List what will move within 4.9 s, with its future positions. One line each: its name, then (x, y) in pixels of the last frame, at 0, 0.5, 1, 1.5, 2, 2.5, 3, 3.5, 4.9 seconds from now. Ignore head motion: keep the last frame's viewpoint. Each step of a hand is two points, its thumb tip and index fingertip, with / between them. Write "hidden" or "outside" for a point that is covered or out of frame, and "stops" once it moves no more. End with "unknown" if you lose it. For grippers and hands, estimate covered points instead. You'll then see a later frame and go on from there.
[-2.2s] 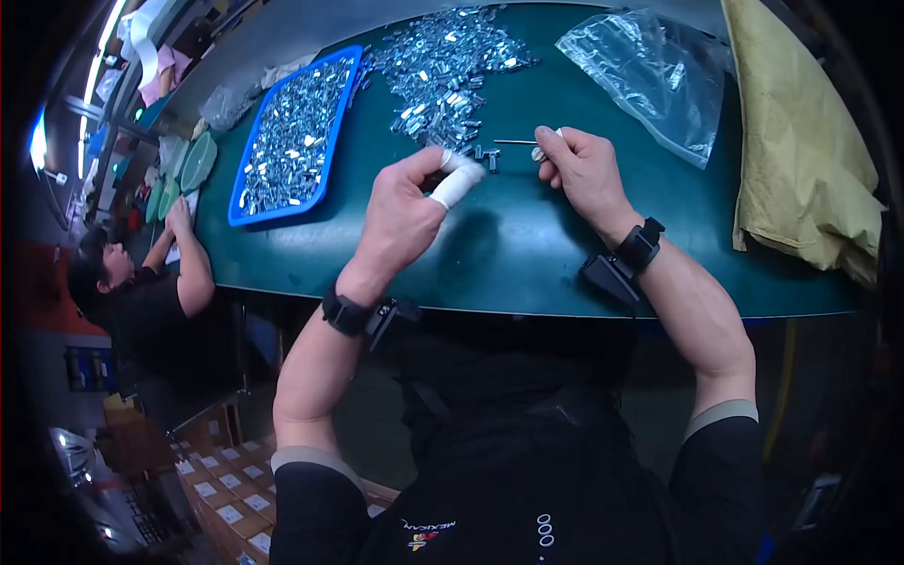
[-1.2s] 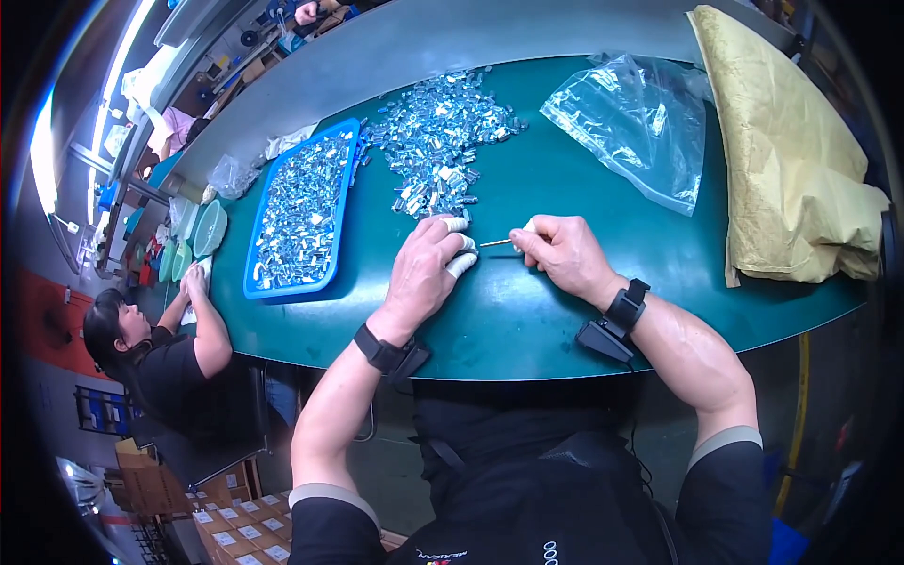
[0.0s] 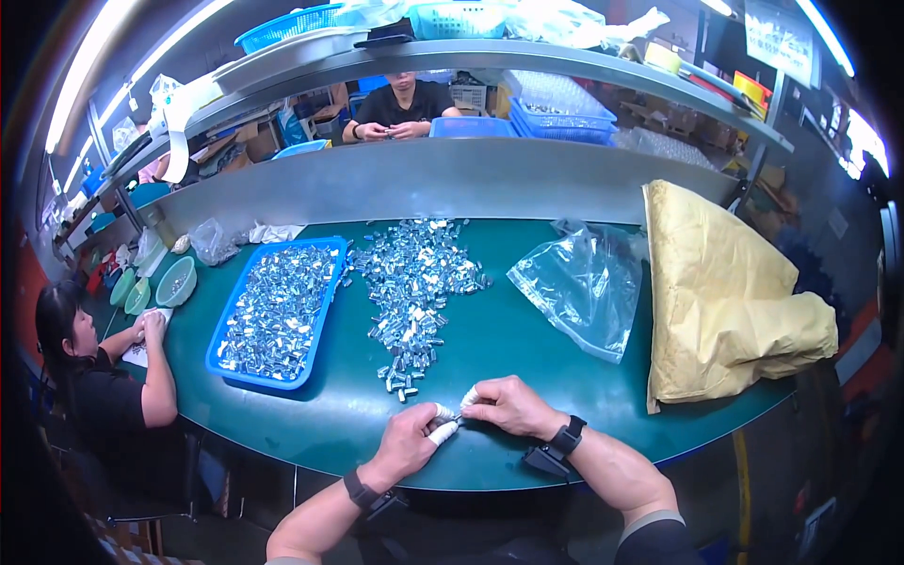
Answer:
thin metal rod: (463, 414) (460, 416) (450, 418) (456, 403) (464, 402) (463, 382) (455, 390) (460, 390) (457, 382)
small silver metal part: hidden hidden hidden hidden hidden hidden (413, 378) (438, 395) hidden
left hand: (456, 427)/(449, 419) (450, 426)/(445, 419) (443, 427)/(439, 419) (451, 411)/(445, 405) (456, 413)/(450, 405) (299, 347)/(293, 334) (412, 387)/(410, 373) (434, 400)/(434, 388) (349, 357)/(353, 337)
right hand: (464, 411)/(465, 405) (459, 412)/(470, 414) (453, 414)/(459, 415) (460, 399)/(468, 409) (467, 398)/(476, 412) (477, 375)/(478, 386) (471, 384)/(472, 396) (474, 383)/(472, 391) (472, 376)/(477, 402)

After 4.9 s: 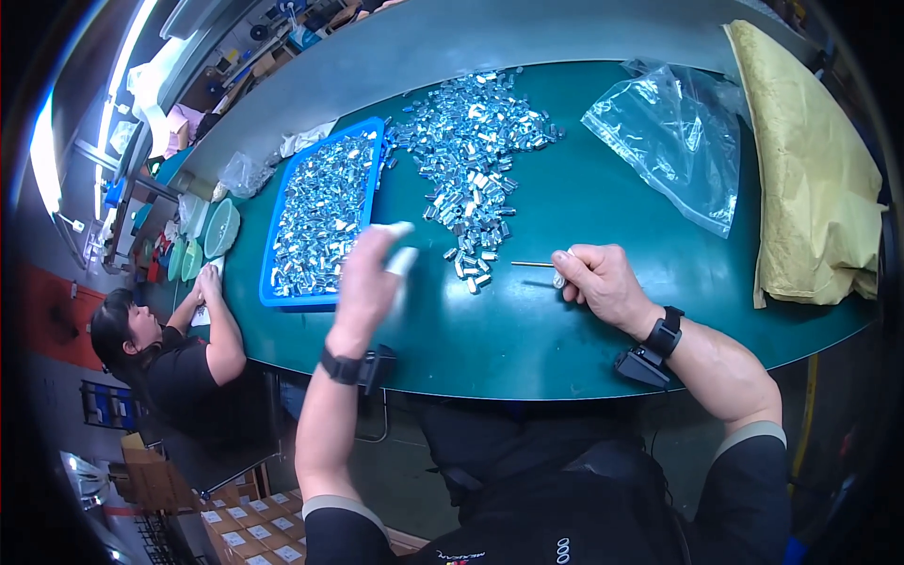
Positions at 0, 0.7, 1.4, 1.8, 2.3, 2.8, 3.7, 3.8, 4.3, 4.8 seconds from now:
thin metal rod: (537, 264) (526, 277) (534, 283) (532, 294) (532, 276) (529, 276) (524, 291) (528, 291) (533, 299) (536, 300)
small silver metal part: hidden (493, 274) (512, 288) (525, 296) (444, 289) hidden hidden hidden hidden hidden
small silver metal part: hidden hidden hidden hidden hidden (455, 276) (498, 296) (503, 299) (516, 303) (528, 305)
left hand: (406, 250)/(405, 226) (492, 283)/(486, 266) (509, 294)/(511, 278) (520, 302)/(524, 285) (433, 284)/(434, 271) (450, 288)/(450, 268) (497, 305)/(494, 291) (500, 306)/(497, 292) (515, 311)/(511, 299) (522, 312)/(519, 298)
right hand: (554, 256)/(563, 288) (547, 274)/(551, 291) (547, 279)/(550, 288) (542, 290)/(554, 309) (548, 267)/(559, 296) (546, 265)/(554, 293) (540, 287)/(548, 291) (543, 286)/(552, 293) (541, 291)/(556, 306) (543, 298)/(548, 293)

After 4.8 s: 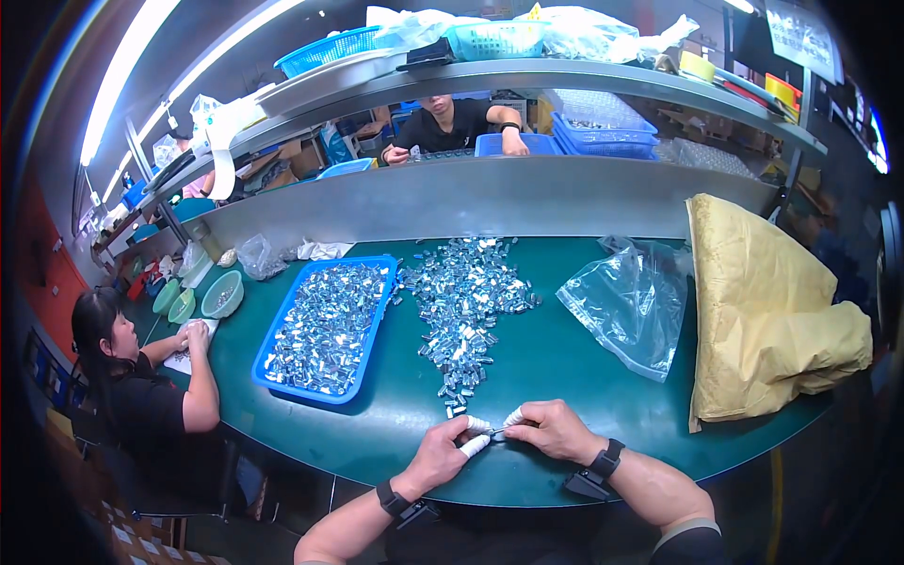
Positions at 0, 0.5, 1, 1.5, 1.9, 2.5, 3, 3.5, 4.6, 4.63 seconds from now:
thin metal rod: (500, 431) (498, 439) (500, 414) (497, 411) (495, 415) (497, 417) (498, 424) (501, 432) (493, 408) (493, 411)
small silver metal part: hidden hidden hidden hidden (436, 392) (470, 423) (478, 429) (494, 435) hidden hidden
left hand: (487, 440)/(486, 429) (487, 445)/(485, 435) (367, 365)/(362, 354) (434, 402)/(432, 388) (434, 398)/(431, 387) (465, 428)/(467, 416) (476, 438)/(476, 425) (488, 443)/(488, 430) (340, 357)/(335, 345) (341, 356)/(336, 343)
right hand: (506, 430)/(510, 427) (500, 438)/(510, 443) (515, 403)/(521, 425) (514, 405)/(519, 421) (511, 408)/(518, 425) (511, 410)/(514, 420) (509, 420)/(513, 428) (507, 431)/(517, 436) (514, 401)/(521, 421) (514, 400)/(521, 420)

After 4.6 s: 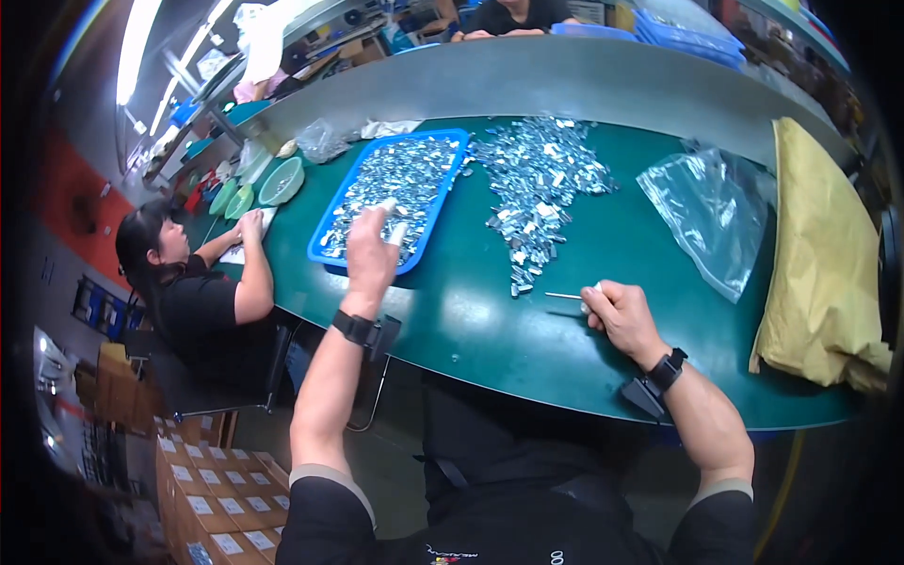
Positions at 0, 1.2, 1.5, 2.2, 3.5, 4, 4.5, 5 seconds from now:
thin metal rod: (566, 297) (563, 307) (567, 307) (563, 317) (566, 304) (568, 311) (564, 316) (570, 291)
small silver metal part: hidden (538, 305) (544, 310) (555, 318) hidden hidden hidden hidden
small silver metal part: hidden hidden hidden hidden (543, 301) (548, 314) (557, 318) hidden
left hand: (412, 222)/(408, 209) (538, 311)/(538, 297) (541, 316)/(541, 303) (546, 322)/(548, 314) (538, 303)/(540, 292) (545, 319)/(548, 308) (552, 325)/(556, 314) (452, 244)/(451, 233)
right hand: (590, 288)/(592, 313) (580, 302)/(583, 316) (583, 300)/(583, 313) (572, 311)/(577, 327) (582, 300)/(581, 306) (579, 304)/(583, 322) (567, 312)/(578, 334) (587, 293)/(586, 305)

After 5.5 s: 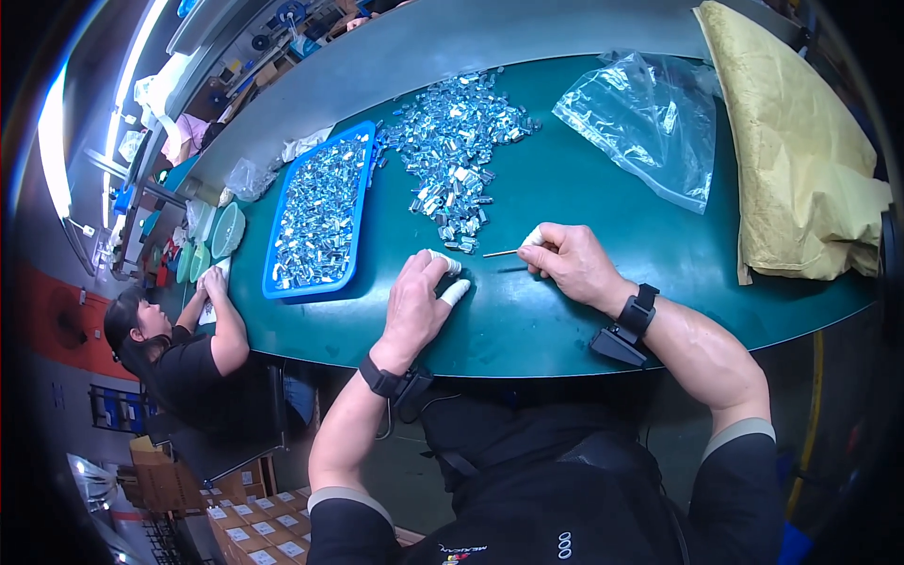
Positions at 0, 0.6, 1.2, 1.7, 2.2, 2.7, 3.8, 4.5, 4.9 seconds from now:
thin metal rod: (506, 253) (499, 274) (506, 278) (508, 235) (507, 254) (505, 265) stops
small silver metal part: (462, 274) (480, 281) (503, 282) hidden hidden hidden hidden hidden hidden
small silver metal part: hidden hidden hidden hidden (462, 261) (486, 276) (498, 280) (504, 283) (491, 279)
left hand: (461, 288)/(456, 265) (476, 290)/(471, 279) (502, 290)/(497, 279) (374, 253)/(367, 238) (461, 271)/(464, 254) (485, 285)/(481, 273) (499, 290)/(494, 278) (501, 290)/(496, 279) (487, 287)/(481, 278)
right hand: (523, 248)/(527, 260) (516, 267)/(518, 273) (508, 270)/(528, 289) (526, 234)/(531, 255) (524, 247)/(523, 258) (520, 251)/(512, 259) (516, 264)/(515, 275) (511, 276)/(525, 280) (512, 255)/(527, 281)

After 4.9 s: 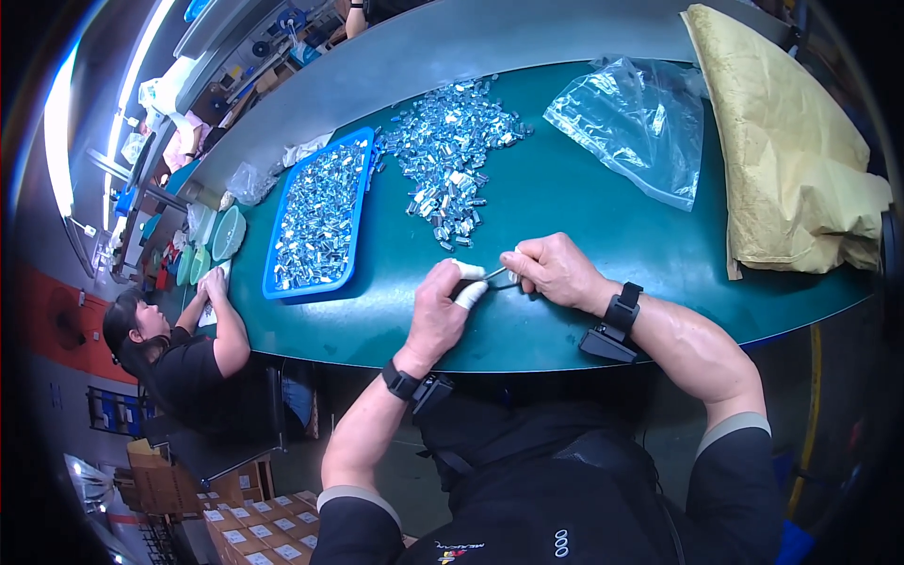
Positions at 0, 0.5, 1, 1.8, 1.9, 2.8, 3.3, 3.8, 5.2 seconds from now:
thin metal rod: (499, 271) (503, 246) (493, 253) (498, 267) (499, 266) (497, 271) (504, 248) (496, 255) (503, 269)
small silver metal part: hidden hidden (467, 264) (482, 273) (483, 274) (482, 276) hidden hidden hidden
small silver metal part: hidden hidden hidden hidden hidden hidden hidden (458, 264) (498, 273)
left hand: (480, 286)/(475, 277) (423, 255)/(423, 236) (463, 274)/(459, 263) (479, 281)/(477, 268) (481, 282)/(479, 269) (477, 282)/(474, 272) (417, 243)/(413, 224) (452, 272)/(449, 258) (497, 284)/(495, 268)
right hand: (504, 254)/(519, 279) (517, 231)/(525, 260) (510, 245)/(519, 268) (513, 258)/(519, 270) (512, 260)/(519, 273) (507, 255)/(522, 280) (515, 233)/(525, 261) (512, 243)/(522, 268) (505, 266)/(518, 279)

